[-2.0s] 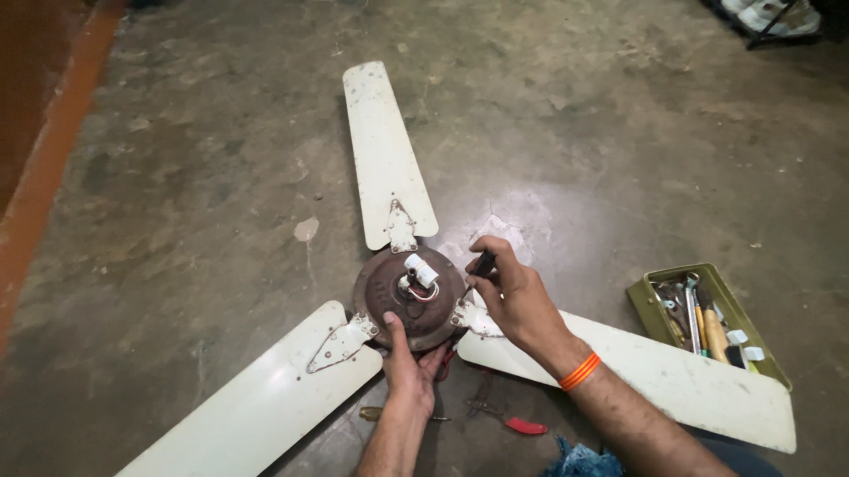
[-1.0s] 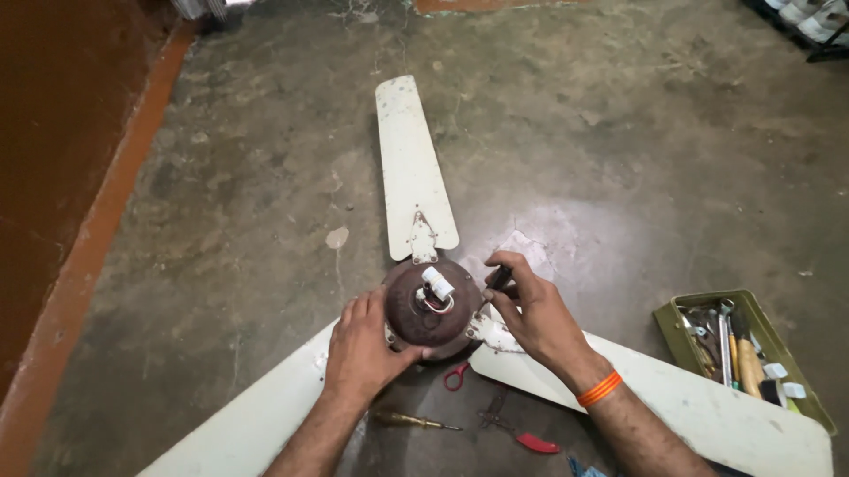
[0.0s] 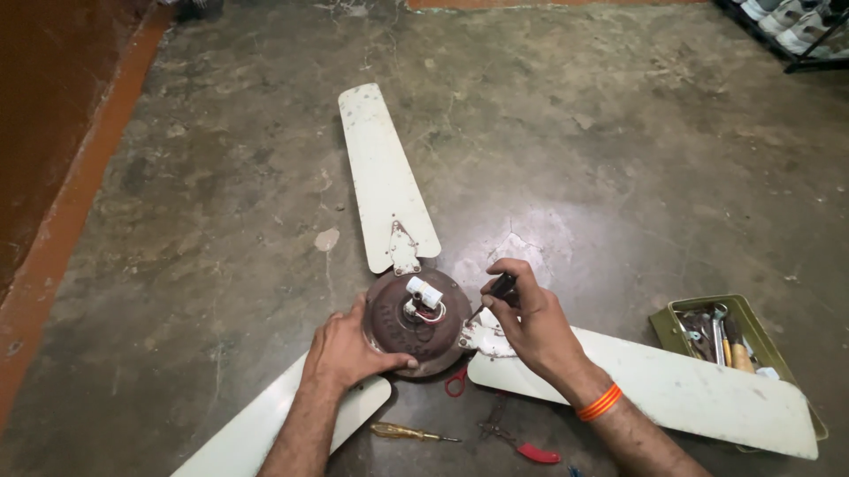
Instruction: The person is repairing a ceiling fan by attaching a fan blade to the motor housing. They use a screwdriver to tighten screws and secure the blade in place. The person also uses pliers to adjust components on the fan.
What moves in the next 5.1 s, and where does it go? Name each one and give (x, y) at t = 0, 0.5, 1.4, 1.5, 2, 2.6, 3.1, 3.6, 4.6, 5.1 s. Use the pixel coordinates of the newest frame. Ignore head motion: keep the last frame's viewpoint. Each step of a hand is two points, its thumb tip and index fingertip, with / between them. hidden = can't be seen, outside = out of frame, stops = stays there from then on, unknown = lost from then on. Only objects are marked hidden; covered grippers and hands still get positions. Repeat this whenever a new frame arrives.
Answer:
black-handled screwdriver: (492, 295) (494, 299) (481, 309) (481, 309) (454, 319) (460, 326) (470, 317) (464, 324) (484, 315) (467, 444)
left hand: (412, 367)/(355, 292) (442, 369)/(386, 276) (447, 359)/(406, 284) (445, 362)/(406, 282) (440, 362)/(400, 282) (436, 365)/(403, 282) (438, 366)/(407, 283) (438, 363)/(404, 283) (433, 358)/(403, 282) (435, 357)/(402, 282)
right hand: (487, 300)/(495, 270) (488, 301)/(496, 271) (485, 319)/(484, 298) (491, 315)/(487, 303) (477, 311)/(478, 310) (489, 315)/(496, 314) (483, 305)/(491, 306) (490, 308)/(504, 304) (497, 322)/(485, 313) (482, 468)/(463, 438)

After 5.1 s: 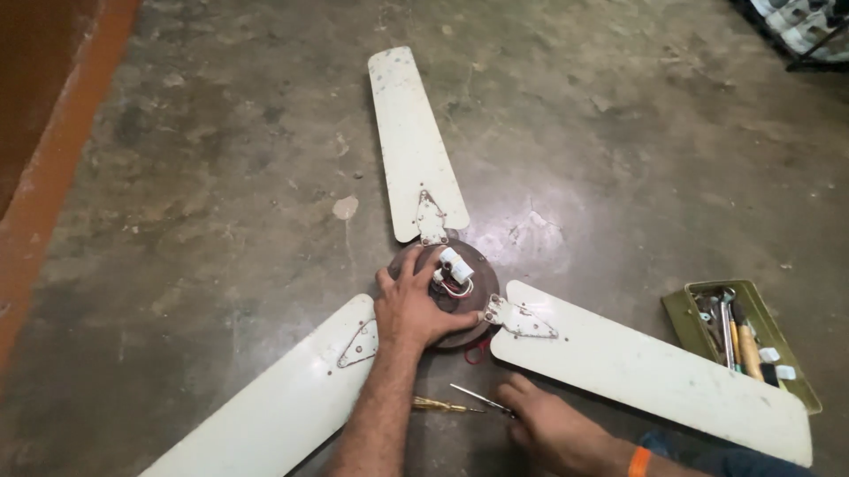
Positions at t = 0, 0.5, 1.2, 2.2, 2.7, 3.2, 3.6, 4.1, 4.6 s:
black-handled screwdriver: (501, 408) (465, 410) (538, 320) (526, 344) (524, 345) (530, 326) (527, 332) (509, 327) (491, 328)
red-handled scissors: (478, 348) (460, 391) (455, 449) stops
yellow tester screwdriver: (436, 405) (428, 416) (415, 437) stops
right hand: (516, 430)/(497, 402) (488, 431)/(471, 398) (543, 385)/(538, 284) (526, 412)/(530, 308) (511, 415)/(527, 309) (551, 346)/(519, 310) (544, 346)/(526, 330) (529, 337)/(509, 330) (529, 341)/(528, 332)

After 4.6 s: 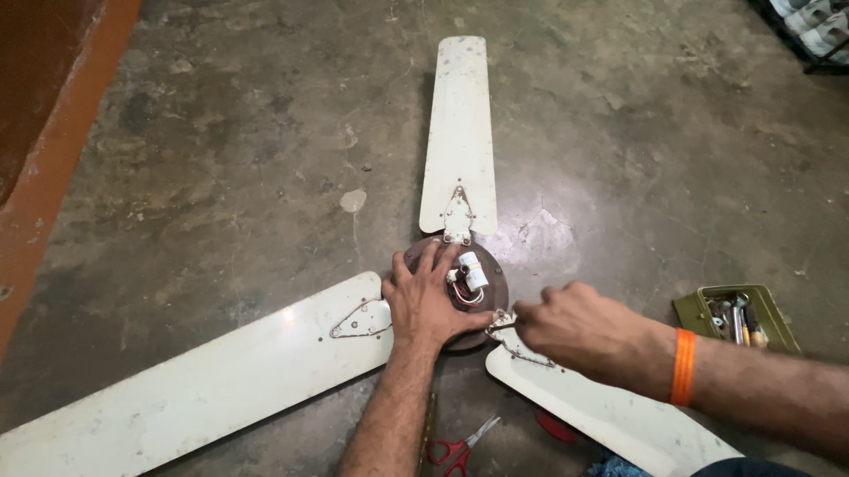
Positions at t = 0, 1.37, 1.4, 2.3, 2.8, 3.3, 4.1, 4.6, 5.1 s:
black-handled screwdriver: (513, 323) (511, 324) (518, 320) (512, 325) (511, 329) (510, 324) (504, 328) (542, 337) (569, 325)
right hand: (552, 339)/(551, 330) (527, 325)/(521, 316) (531, 328)/(520, 314) (550, 326)/(545, 327) (537, 332)/(534, 335) (545, 333)/(547, 331) (530, 341)/(530, 340) (557, 344)/(538, 328) (578, 336)/(555, 317)

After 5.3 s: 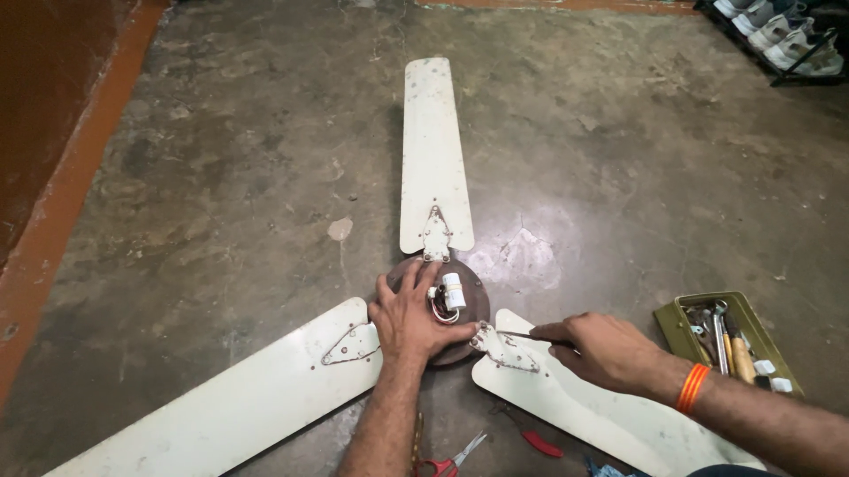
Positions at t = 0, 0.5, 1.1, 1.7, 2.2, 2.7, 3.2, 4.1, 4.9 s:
black-handled screwdriver: (547, 341) (520, 320) (508, 319) (488, 324) (485, 327) (493, 318) stops
right hand: (559, 354)/(531, 331) (540, 330)/(521, 316) (533, 327)/(521, 320) (523, 321)/(524, 317) (513, 334)/(515, 331) (503, 319)/(501, 314) (516, 323)/(507, 315) (510, 322)/(512, 318) (528, 311)/(535, 308)

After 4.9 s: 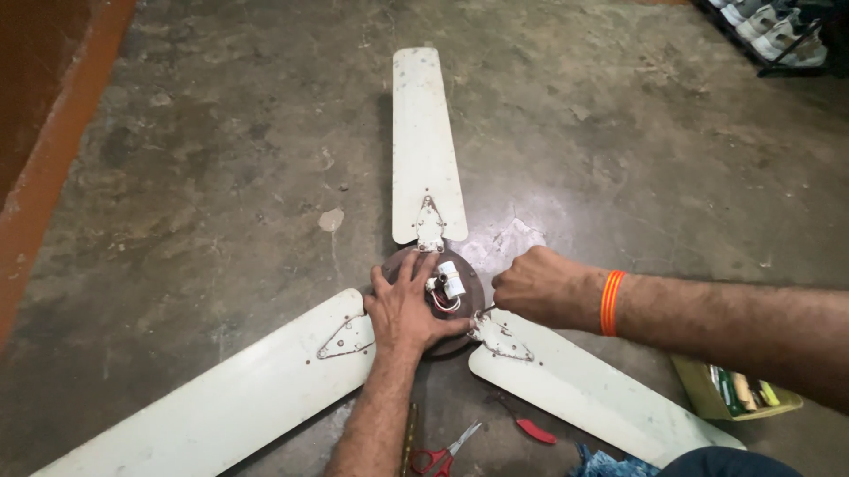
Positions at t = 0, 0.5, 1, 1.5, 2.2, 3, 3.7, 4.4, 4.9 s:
left hand: (466, 334)/(430, 255) (461, 331)/(431, 255) (460, 334)/(430, 256) (462, 329)/(432, 252) (463, 331)/(432, 255) (465, 327)/(431, 254) (464, 328)/(432, 253) (470, 324)/(430, 252) (480, 314)/(432, 249)
right hand: (524, 303)/(531, 299) (513, 318)/(520, 317) (511, 305)/(520, 309) (518, 309)/(526, 305) (508, 307)/(513, 303) (506, 305)/(509, 298) (508, 294)/(506, 296) (512, 292)/(521, 288) (522, 281)/(531, 280)

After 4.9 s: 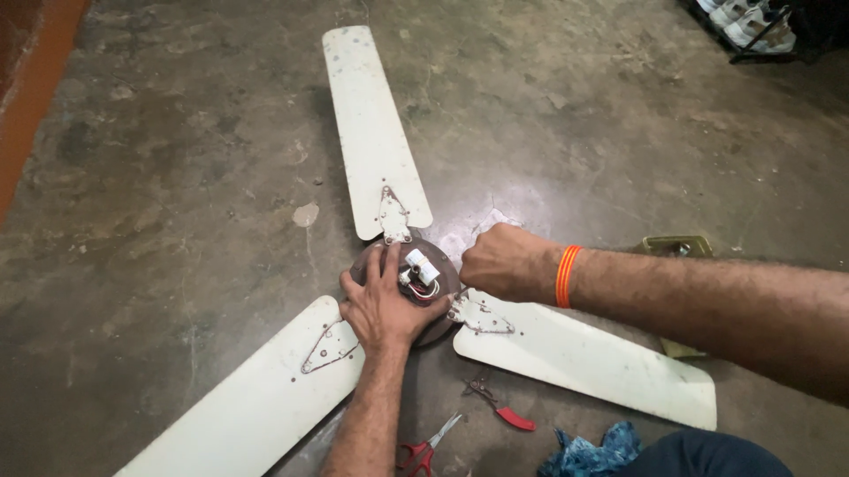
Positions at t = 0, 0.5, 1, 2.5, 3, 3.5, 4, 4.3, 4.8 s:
right hand: (488, 274)/(498, 272) (493, 273)/(503, 273) (501, 286)/(508, 281) (497, 291)/(486, 294) (490, 270)/(493, 270) (486, 282)/(491, 280) (497, 290)/(502, 289) (498, 300)/(500, 298) (488, 301)/(487, 305)

